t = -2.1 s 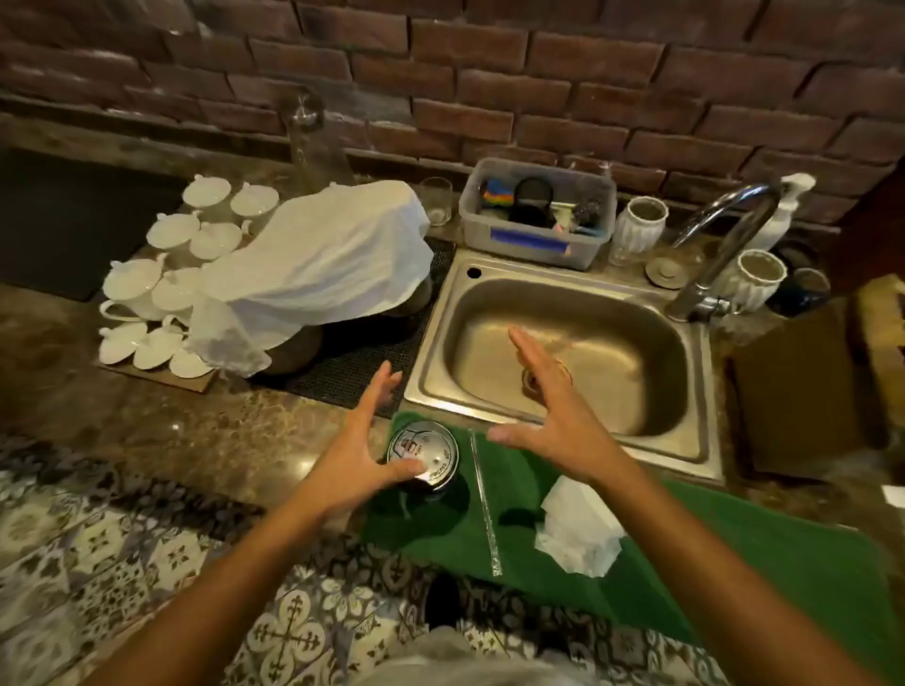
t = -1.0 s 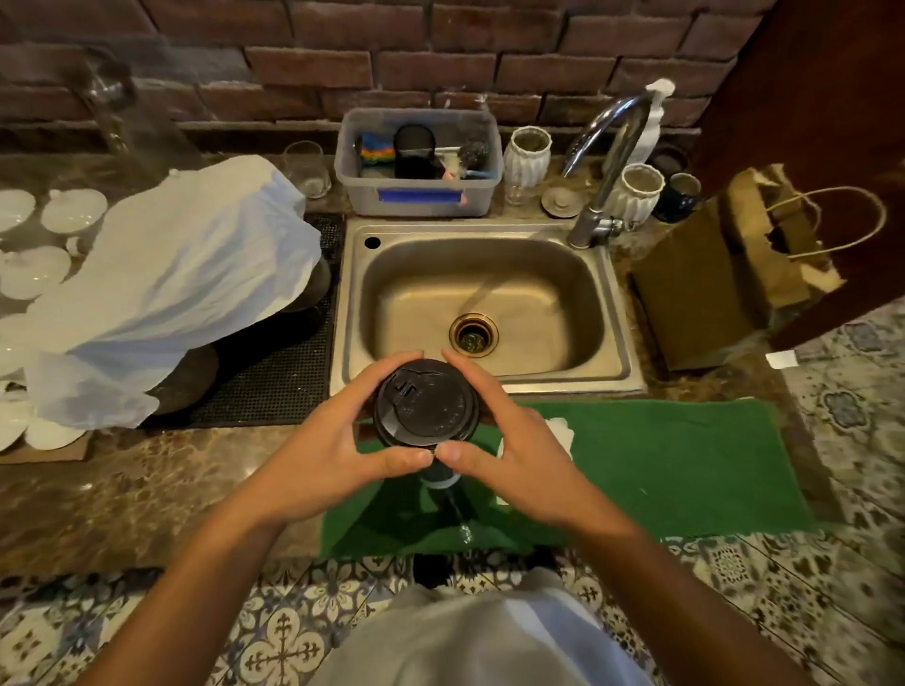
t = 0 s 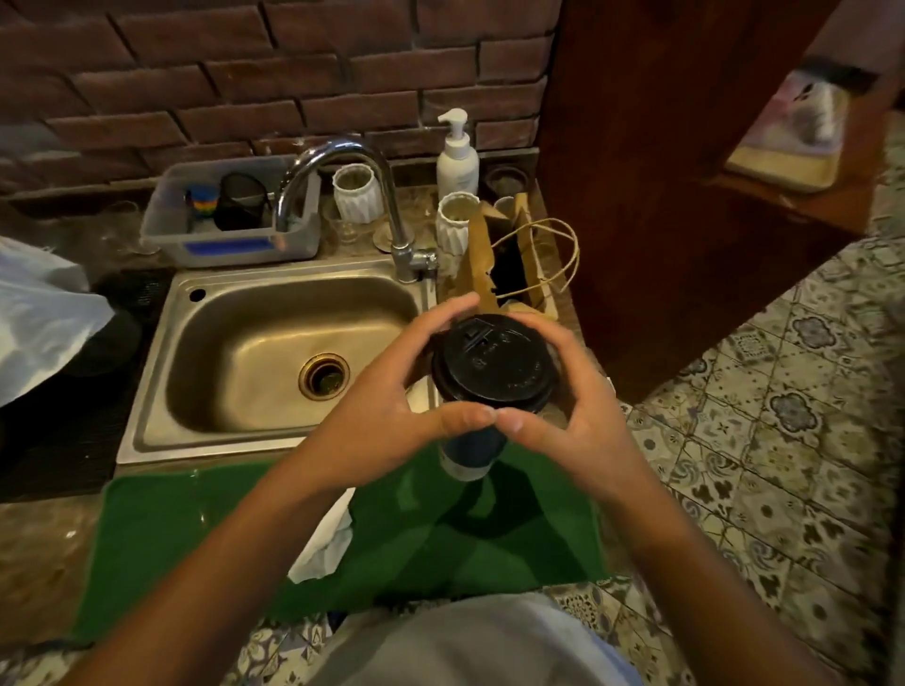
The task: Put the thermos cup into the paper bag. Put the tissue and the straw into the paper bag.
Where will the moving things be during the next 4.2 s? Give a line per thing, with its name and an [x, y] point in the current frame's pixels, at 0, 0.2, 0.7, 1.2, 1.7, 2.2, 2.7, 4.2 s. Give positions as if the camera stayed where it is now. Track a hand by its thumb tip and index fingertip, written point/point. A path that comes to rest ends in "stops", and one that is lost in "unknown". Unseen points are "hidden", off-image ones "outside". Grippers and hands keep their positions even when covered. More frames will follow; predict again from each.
blue cup with black lid: [488, 388] [543, 391] [647, 389] [677, 275] [592, 324] [544, 406] [519, 387] hidden
brown paper bag: [506, 276] [506, 276] [507, 309] [511, 379] [518, 429] [515, 422] [518, 417] [539, 391]
left hand: [496, 411]/[474, 300] [498, 270]/[468, 224] [488, 289]/[473, 218] [493, 352]/[455, 284] [487, 391]/[460, 322] [467, 386]/[447, 316] [459, 382]/[440, 317] [350, 411]/[338, 367]
right hand: [490, 415]/[509, 315] [556, 399]/[562, 320] [671, 383]/[658, 325] [773, 236]/[738, 215] [580, 349]/[612, 258] [549, 449]/[510, 345] [535, 423]/[503, 335] [345, 405]/[338, 333]

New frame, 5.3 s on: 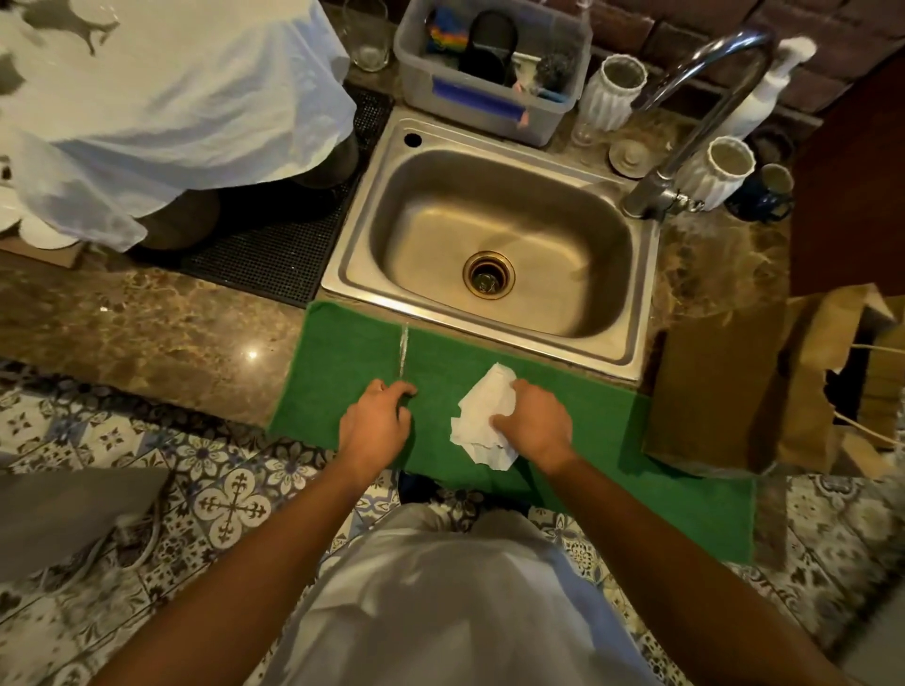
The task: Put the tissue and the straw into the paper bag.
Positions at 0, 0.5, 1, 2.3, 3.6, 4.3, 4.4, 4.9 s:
brown paper bag: [771, 389] [771, 389] [771, 389] [771, 389] [731, 407] [740, 404] [736, 403] [733, 392]
white tissue: [485, 417] [508, 392] [686, 373] outside outside [864, 430] [813, 414] hidden
straw in clear wrapper: [402, 375] [487, 309] [623, 281] outside [846, 314] [813, 307] [807, 304] [816, 307]
left hand: [400, 406]/[412, 383] [513, 367]/[506, 346] [632, 341]/[636, 330] outside [801, 387]/[802, 324] [777, 383]/[782, 313] [770, 379]/[775, 311] [771, 381]/[792, 309]
right hand: [491, 419]/[511, 392] [511, 391]/[520, 369] [761, 379]/[759, 364] outside outside [823, 412]/[862, 413] [796, 416]/[787, 395] [895, 349]/[868, 349]

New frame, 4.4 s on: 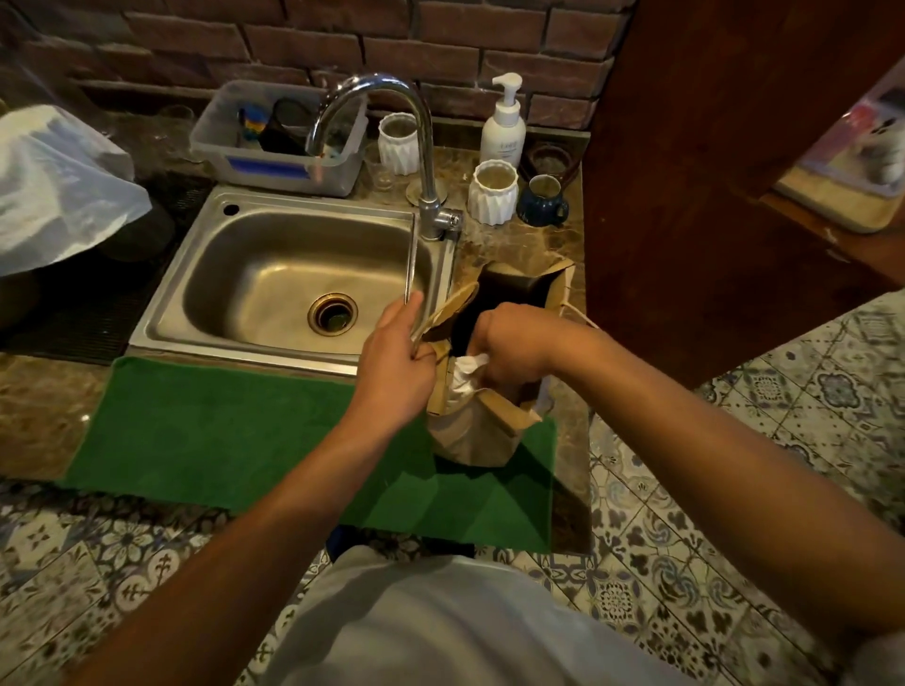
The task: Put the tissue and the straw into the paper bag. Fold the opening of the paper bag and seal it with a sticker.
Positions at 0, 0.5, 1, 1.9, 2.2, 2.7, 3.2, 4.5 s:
brown paper bag: [488, 385] [481, 374] [482, 381] [482, 377] [484, 366] [487, 384] [481, 370] [394, 399]
straw in clear wrapper: [412, 274] [422, 275] [460, 270] [479, 348] hidden hidden hidden hidden
left hand: [422, 347]/[418, 288] [425, 349]/[428, 283] [436, 363]/[462, 291] [437, 351]/[432, 283] [439, 347]/[434, 297] [474, 338]/[463, 291] [466, 392]/[455, 332] [320, 347]/[329, 326]
right hand: [473, 380]/[476, 363] [499, 300]/[491, 305] [465, 236]/[467, 266] [482, 351]/[485, 339] [534, 311]/[550, 331] [514, 344]/[503, 374] [487, 342]/[471, 374] [463, 365]/[433, 339]

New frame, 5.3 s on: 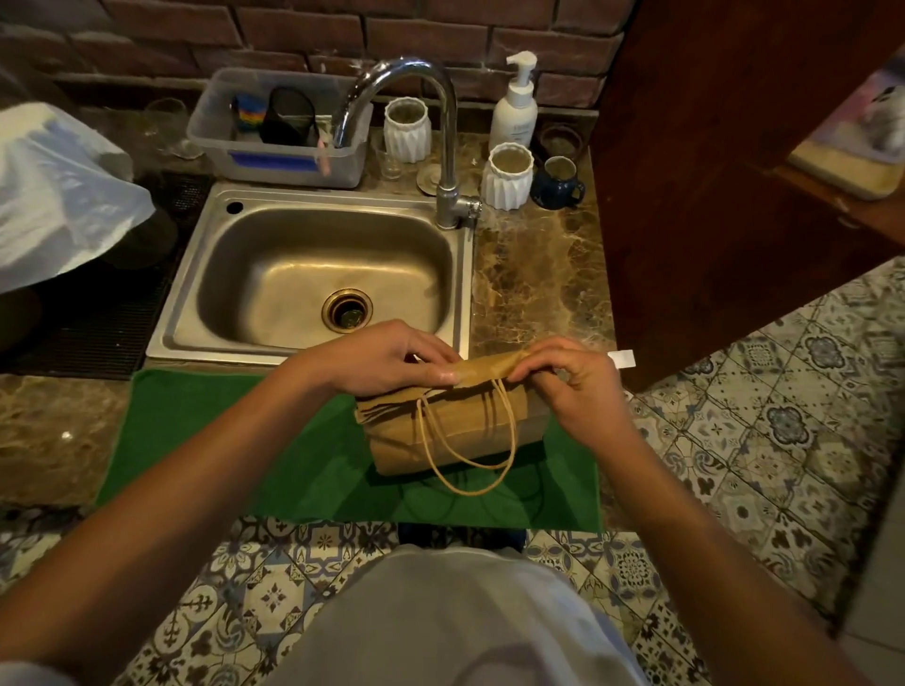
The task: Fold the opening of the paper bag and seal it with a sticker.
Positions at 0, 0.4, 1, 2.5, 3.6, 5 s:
brown paper bag: [452, 414] [449, 413] [457, 406] [506, 386] [496, 387] [479, 390]
small white sticker: [622, 359] [622, 359] [622, 359] [618, 360] [518, 338] [489, 351]
left hand: [460, 378]/[464, 383] [453, 380]/[438, 376] [444, 382]/[434, 373] [479, 343]/[476, 335] [483, 332]/[492, 323] [487, 337]/[480, 337]
right hand: [526, 376]/[512, 371] [503, 382]/[497, 340] [473, 369]/[474, 354] [627, 354]/[630, 362] [518, 333]/[516, 323] [487, 340]/[494, 330]

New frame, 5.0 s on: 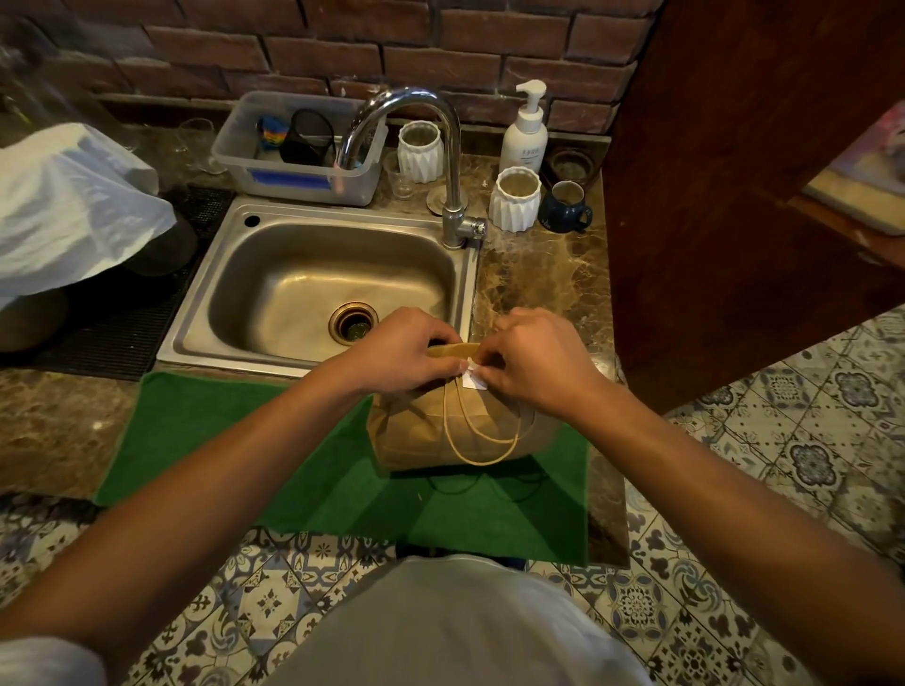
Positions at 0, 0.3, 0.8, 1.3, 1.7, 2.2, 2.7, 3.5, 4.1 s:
brown paper bag: [460, 413] [454, 412] [466, 408] [472, 409] [472, 409] [478, 410] [474, 410] [472, 419] [468, 418]
left hand: [470, 361]/[465, 360] [474, 356]/[467, 358] [484, 377]/[463, 361] [482, 368]/[459, 370] [480, 367]/[463, 374] [489, 371]/[469, 373] [484, 370]/[464, 376] [482, 379]/[464, 382] [475, 380]/[456, 381]
right hand: [469, 364]/[478, 354] [473, 354]/[491, 353] [473, 369]/[487, 361] [476, 364]/[480, 363] [479, 378]/[486, 374] [491, 379]/[499, 382] [478, 388]/[492, 374] [490, 398]/[502, 382] [452, 400]/[465, 371]

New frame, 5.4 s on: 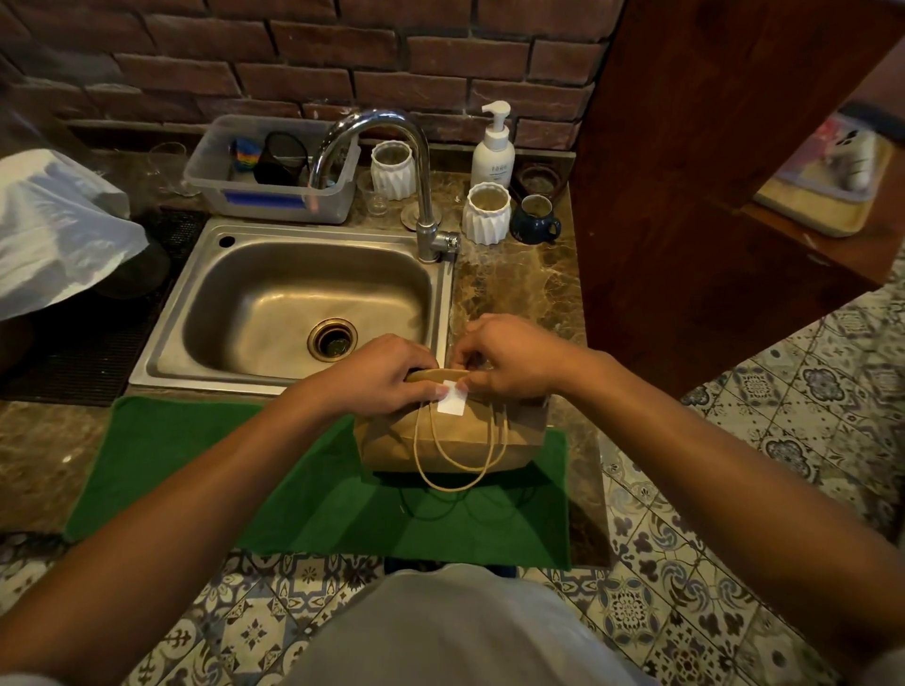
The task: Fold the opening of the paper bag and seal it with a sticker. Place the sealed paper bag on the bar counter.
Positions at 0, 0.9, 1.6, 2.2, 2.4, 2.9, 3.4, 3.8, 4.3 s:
brown paper bag: [451, 423] [450, 421] [454, 419] [460, 414] [467, 409] [488, 426] [643, 603] outside hidden
small white sticker: [452, 397] [453, 388] [458, 385] [459, 382] [465, 376] [508, 394] [691, 565] outside hidden
left hand: [452, 391]/[434, 395] [442, 395]/[419, 385] [451, 391]/[429, 381] [408, 368]/[419, 374] [408, 362]/[420, 370] [453, 357]/[461, 370] [648, 474]/[719, 420] outside unknown
right hand: [455, 383]/[455, 375] [448, 382]/[446, 373] [464, 382]/[475, 367] [519, 375]/[513, 371] [531, 366]/[522, 354] [546, 395]/[550, 385] [800, 644]/[833, 604] outside unknown

